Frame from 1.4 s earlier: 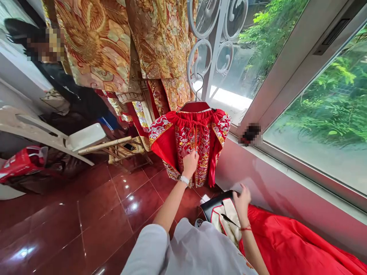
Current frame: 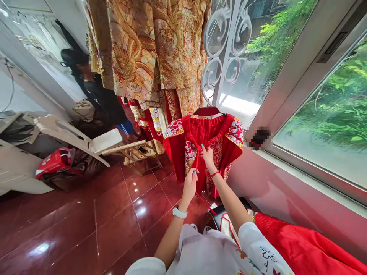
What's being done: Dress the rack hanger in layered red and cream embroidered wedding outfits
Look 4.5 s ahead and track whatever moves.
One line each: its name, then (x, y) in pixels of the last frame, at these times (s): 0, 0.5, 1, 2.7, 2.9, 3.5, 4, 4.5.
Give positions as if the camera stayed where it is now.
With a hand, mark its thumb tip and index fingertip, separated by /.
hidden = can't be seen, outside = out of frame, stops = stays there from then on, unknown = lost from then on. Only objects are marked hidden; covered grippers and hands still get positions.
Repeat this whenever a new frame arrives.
red embroidered garment: (203, 145) (203, 150) (199, 153) (203, 203) (203, 220) (203, 218) (202, 216) (201, 207)
left hand: (197, 170)/(199, 173) (198, 153)/(194, 152) (184, 155)/(184, 157) (171, 210)/(182, 207) (176, 236)/(183, 215) unknown
right hand: (200, 144)/(201, 148) (201, 160)/(202, 165) (205, 175)/(207, 179) (237, 209)/(229, 203) (237, 243)/(229, 230) unknown

